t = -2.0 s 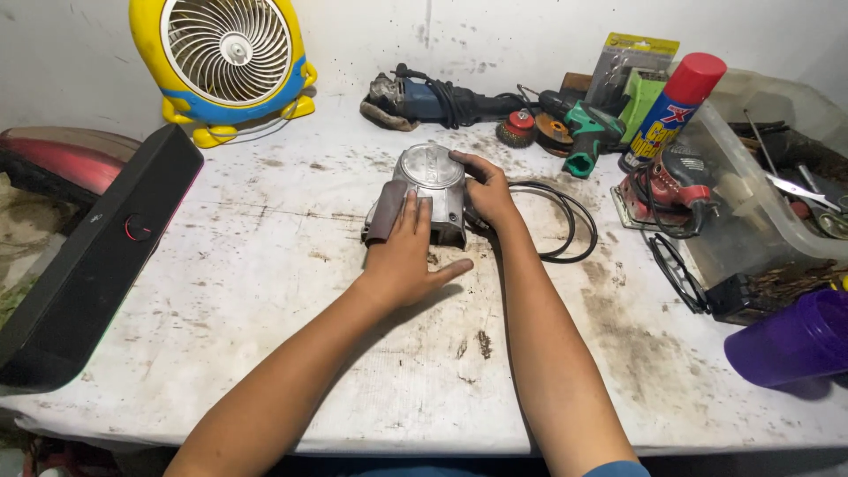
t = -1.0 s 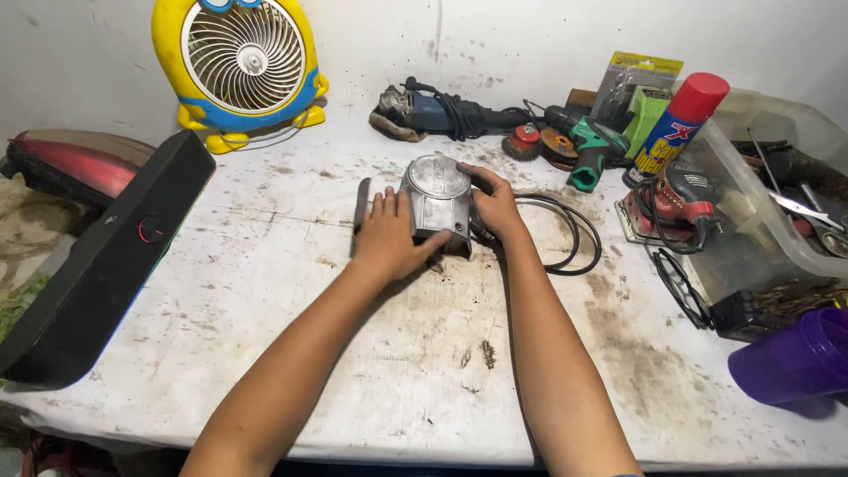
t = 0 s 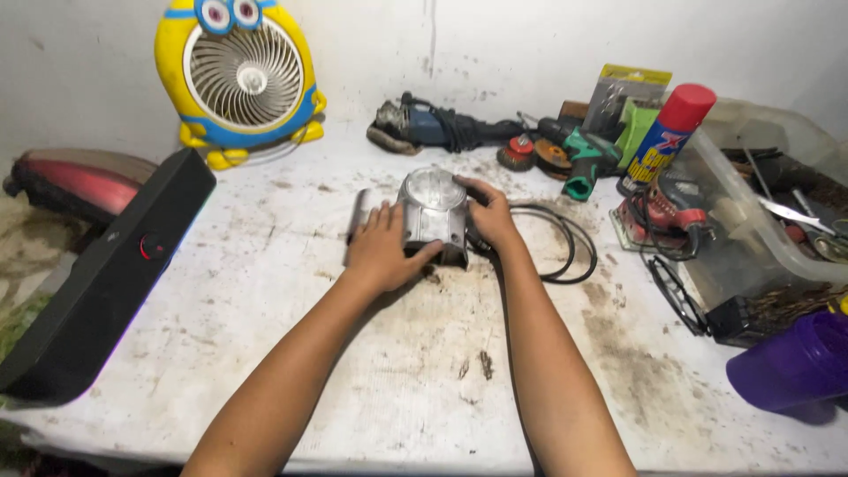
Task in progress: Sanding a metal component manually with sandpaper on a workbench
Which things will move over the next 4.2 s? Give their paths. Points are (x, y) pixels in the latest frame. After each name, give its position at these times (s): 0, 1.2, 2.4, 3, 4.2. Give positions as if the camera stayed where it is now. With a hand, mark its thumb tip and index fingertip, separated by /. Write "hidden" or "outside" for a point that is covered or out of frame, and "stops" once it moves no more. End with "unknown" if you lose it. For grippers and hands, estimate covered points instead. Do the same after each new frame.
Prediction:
sheet of sandpaper: (364, 212) (384, 227) (384, 225) (382, 223) (376, 222)
left hand: (443, 245)/(398, 205) (469, 285)/(414, 219) (462, 270)/(408, 214) (459, 268)/(408, 212) (454, 263)/(404, 210)
right hand: (468, 208)/(455, 178) (468, 208)/(454, 175) (468, 206)/(456, 176) (473, 202)/(455, 181) (523, 343)/(517, 272)

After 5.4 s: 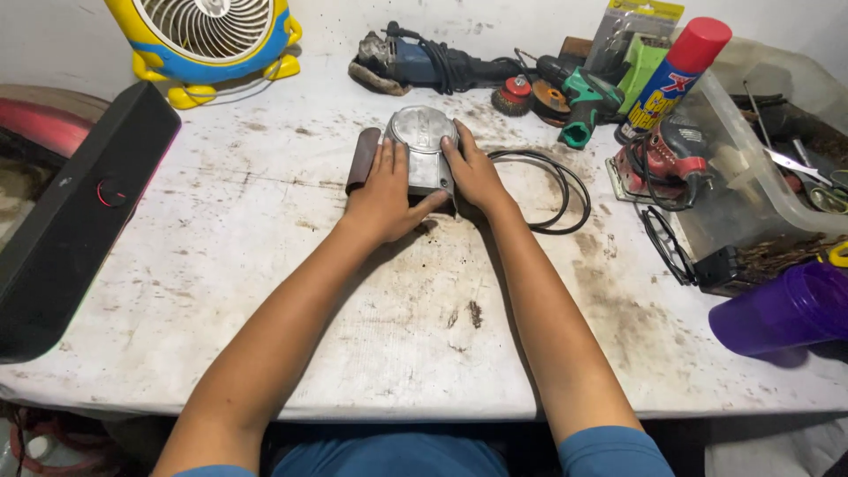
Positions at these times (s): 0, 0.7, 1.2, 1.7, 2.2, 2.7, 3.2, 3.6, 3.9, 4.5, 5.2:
sheet of sandpaper: (366, 158) (360, 153) (364, 156) (368, 168) (370, 166) (359, 157) (382, 231) (342, 222) (310, 151) (340, 165) (335, 172)
left hand: (445, 195)/(399, 146) (446, 185)/(390, 142) (444, 189)/(390, 147) (454, 212)/(402, 161) (453, 210)/(406, 158) (420, 188)/(398, 147) (425, 262)/(419, 235) (392, 251)/(397, 230) (372, 165)/(358, 140) (431, 191)/(382, 150) (425, 202)/(381, 150)
right hand: (443, 137)/(452, 120) (444, 137)/(452, 120) (443, 137)/(453, 120) (445, 138)/(453, 123) (445, 137)/(452, 121) (444, 137)/(454, 123) (442, 137)/(453, 124) (442, 138)/(453, 124) (442, 138)/(451, 125) (437, 138)/(447, 128) (439, 140)/(441, 139)

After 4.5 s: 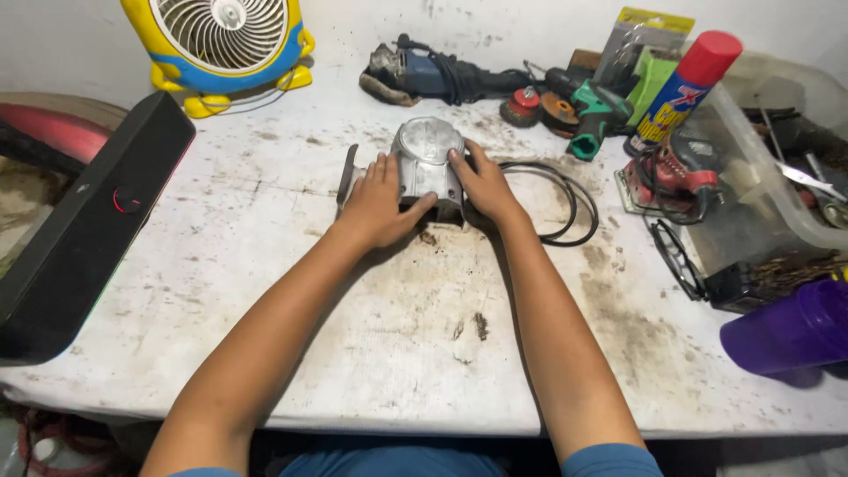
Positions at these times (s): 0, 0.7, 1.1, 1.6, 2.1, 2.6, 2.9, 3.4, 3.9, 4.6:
sheet of sandpaper: (350, 174) (345, 181) (378, 194) (364, 164) (368, 173) (384, 169) (393, 174) (400, 202) (391, 179) (390, 185)
left hand: (439, 201)/(392, 159) (433, 211)/(391, 160) (424, 236)/(437, 190) (339, 145)/(361, 147) (339, 150)/(364, 151) (396, 188)/(395, 175) (420, 205)/(416, 170) (454, 251)/(421, 197) (454, 224)/(407, 169) (459, 236)/(402, 176)
right hand: (446, 148)/(457, 138) (449, 150)/(450, 149) (447, 150)/(445, 152) (448, 148)/(446, 151) (446, 148)/(444, 152) (449, 149)/(446, 153) (448, 149)/(445, 153) (449, 147)/(450, 136) stops

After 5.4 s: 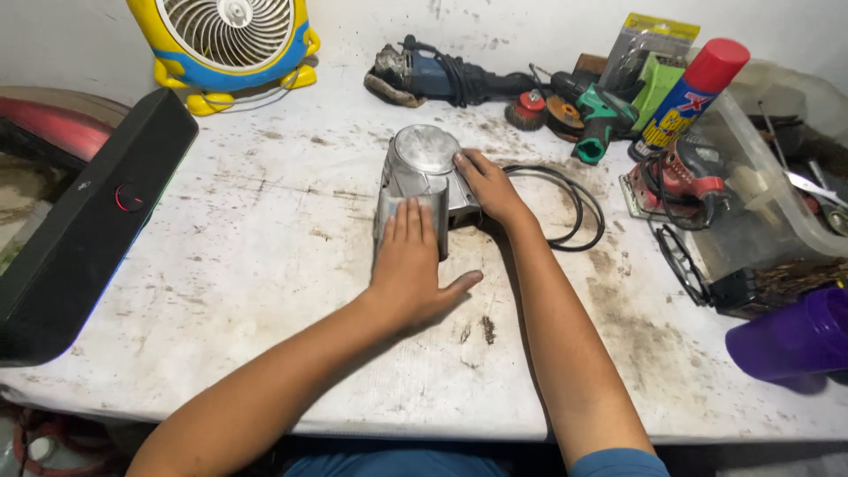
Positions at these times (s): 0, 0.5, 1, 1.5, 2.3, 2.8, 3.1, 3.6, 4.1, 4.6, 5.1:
sheet of sandpaper: (412, 209) (393, 188) (420, 221) (398, 186) (414, 210) (380, 191) (401, 214) (407, 191) (412, 199) (415, 206) (401, 190)
left hand: (486, 285)/(423, 210) (465, 244)/(406, 182) (492, 294)/(432, 214) (461, 242)/(413, 179) (481, 286)/(428, 206) (463, 239)/(403, 178) (476, 268)/(408, 206) (475, 261)/(424, 185) (481, 264)/(430, 194) (485, 273)/(428, 201) (472, 256)/(422, 186)

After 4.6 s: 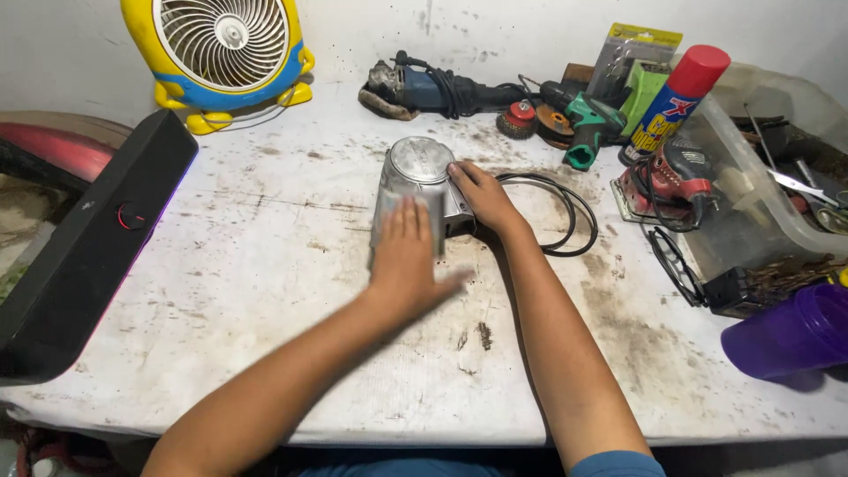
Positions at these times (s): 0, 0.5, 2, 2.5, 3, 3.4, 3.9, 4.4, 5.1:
sheet of sandpaper: (408, 215) (393, 200) (388, 211) (385, 198) (383, 198) (388, 197) (379, 211) (400, 206) (386, 201)
left hand: (478, 278)/(421, 209) (465, 262)/(414, 195) (467, 278)/(405, 203) (460, 257)/(402, 190) (465, 244)/(402, 191) (468, 244)/(406, 189) (456, 252)/(398, 204) (474, 261)/(420, 198) (464, 254)/(407, 189)

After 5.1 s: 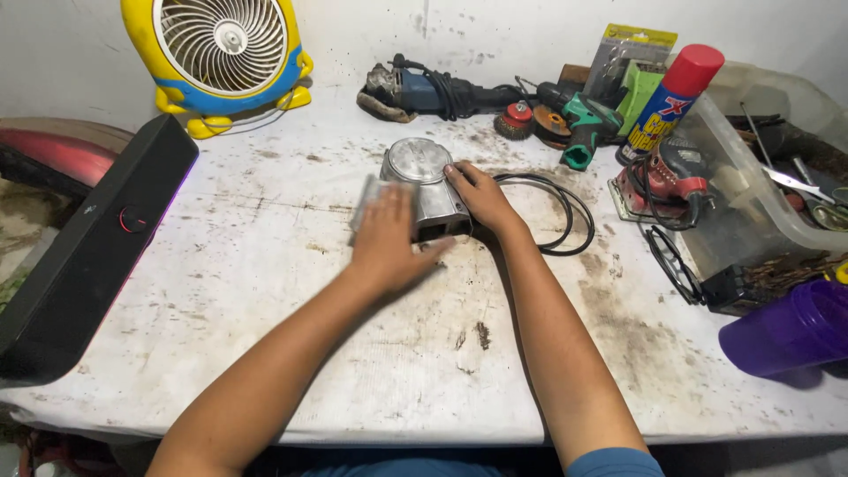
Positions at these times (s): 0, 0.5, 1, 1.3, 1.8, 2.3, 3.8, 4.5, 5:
sheet of sandpaper: (384, 203) (380, 199) (396, 219) (399, 216) (388, 199) (398, 220) (383, 222) (373, 211) (383, 226)
left hand: (462, 255)/(406, 191) (459, 261)/(398, 190) (466, 288)/(412, 212) (474, 287)/(414, 211) (456, 248)/(408, 189) (473, 286)/(417, 214) (476, 263)/(408, 207) (466, 255)/(396, 196) (473, 280)/(401, 219)

